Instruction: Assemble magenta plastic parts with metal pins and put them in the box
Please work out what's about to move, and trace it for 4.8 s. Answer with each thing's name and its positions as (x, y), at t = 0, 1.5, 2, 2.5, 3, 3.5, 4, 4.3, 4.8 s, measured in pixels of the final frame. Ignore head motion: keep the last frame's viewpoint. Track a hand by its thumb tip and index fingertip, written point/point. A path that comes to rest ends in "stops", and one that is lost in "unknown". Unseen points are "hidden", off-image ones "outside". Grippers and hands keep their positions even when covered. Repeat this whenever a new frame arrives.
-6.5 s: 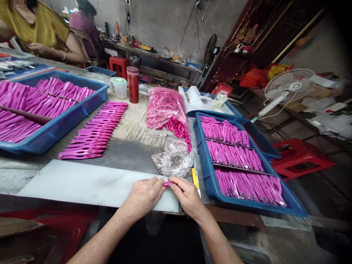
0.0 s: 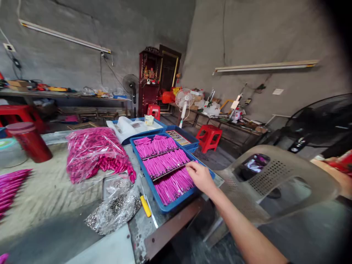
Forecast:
long magenta plastic arm: hidden hidden (119, 234) (120, 250) (122, 251) (123, 252) (123, 254) (122, 256) (118, 262)
long magenta plastic arm: hidden (194, 161) (152, 208) (129, 243) (129, 245) (127, 249) (126, 251) (126, 253) (121, 260)
right hand: (189, 167)/(184, 169) (197, 167)/(198, 170) (149, 210)/(156, 212) (123, 244)/(133, 249) (123, 247)/(132, 253) (121, 249)/(131, 255) (120, 251)/(131, 257) (120, 253)/(132, 259) (123, 248)/(132, 257)

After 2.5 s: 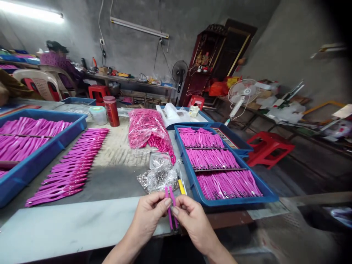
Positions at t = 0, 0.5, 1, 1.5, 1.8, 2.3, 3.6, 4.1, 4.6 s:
long magenta plastic arm: (169, 208) (169, 210) (169, 211) (168, 212) (168, 213) (164, 216) (167, 203) (152, 191) (153, 192)
long magenta plastic arm: (175, 208) (173, 209) (172, 210) (171, 211) (171, 213) (166, 215) (169, 203) (153, 192) (153, 193)
left hand: (174, 200)/(171, 207) (174, 202)/(171, 209) (173, 203)/(171, 211) (174, 204)/(171, 212) (173, 205)/(169, 214) (170, 207)/(167, 218) (166, 205)/(169, 206) (149, 193)/(151, 194) (150, 194)/(152, 191)
right hand: (171, 205)/(176, 213) (170, 208)/(174, 216) (168, 208)/(174, 217) (168, 209)/(173, 218) (168, 210)/(174, 220) (169, 208)/(173, 219) (170, 196)/(172, 208) (163, 165)/(165, 170) (161, 151)/(158, 153)

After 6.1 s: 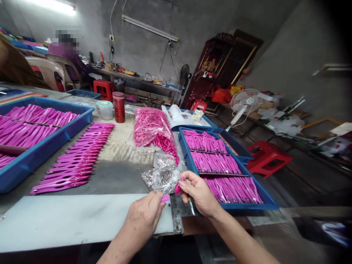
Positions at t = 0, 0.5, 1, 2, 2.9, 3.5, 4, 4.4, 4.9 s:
long magenta plastic arm: (164, 198) (165, 204) (165, 207) (165, 212) (166, 216) hidden hidden hidden hidden
long magenta plastic arm: (166, 199) (166, 206) (166, 208) (166, 214) (166, 218) hidden hidden hidden hidden
small dark pink plastic tip: (179, 187) (175, 199) (176, 201) (177, 207) (174, 214) (173, 216) (173, 214) (172, 211) (160, 198)
left hand: (162, 203)/(163, 199) (163, 208)/(163, 205) (163, 211)/(163, 208) (163, 217)/(164, 213) (165, 219)/(166, 218) (166, 221)/(167, 217) (165, 220)/(166, 217) (162, 216)/(163, 214) (153, 201)/(152, 201)
right hand: (179, 181)/(182, 183) (178, 189)/(180, 194) (179, 195)/(180, 196) (180, 209)/(180, 204) (174, 218)/(170, 212) (173, 219)/(168, 216) (172, 219)/(167, 215) (170, 215)/(166, 208) (174, 187)/(170, 186)

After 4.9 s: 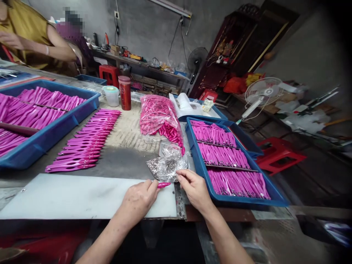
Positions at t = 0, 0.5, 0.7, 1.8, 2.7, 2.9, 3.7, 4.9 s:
left hand: (158, 187)/(156, 187) (156, 187)/(155, 188) (156, 188)/(155, 189) (156, 188)/(154, 191) (156, 188)/(154, 191) (156, 188)/(154, 191) (156, 189)/(154, 193) (153, 193)/(155, 194)
right hand: (179, 176)/(175, 174) (173, 165)/(172, 169) (172, 165)/(171, 169) (172, 165)/(169, 167) (174, 164)/(174, 169) (173, 164)/(176, 170) (166, 183)/(170, 191) (165, 184)/(167, 193)

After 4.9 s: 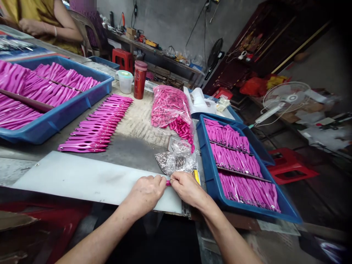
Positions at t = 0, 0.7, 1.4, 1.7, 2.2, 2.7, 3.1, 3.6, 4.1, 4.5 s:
right hand: (173, 179)/(174, 188) (172, 179)/(172, 187) (181, 161)/(179, 165) (181, 162)/(178, 165) (180, 168)/(178, 174) (174, 181)/(168, 185) (174, 183)/(170, 188) (173, 183)/(172, 191) stops

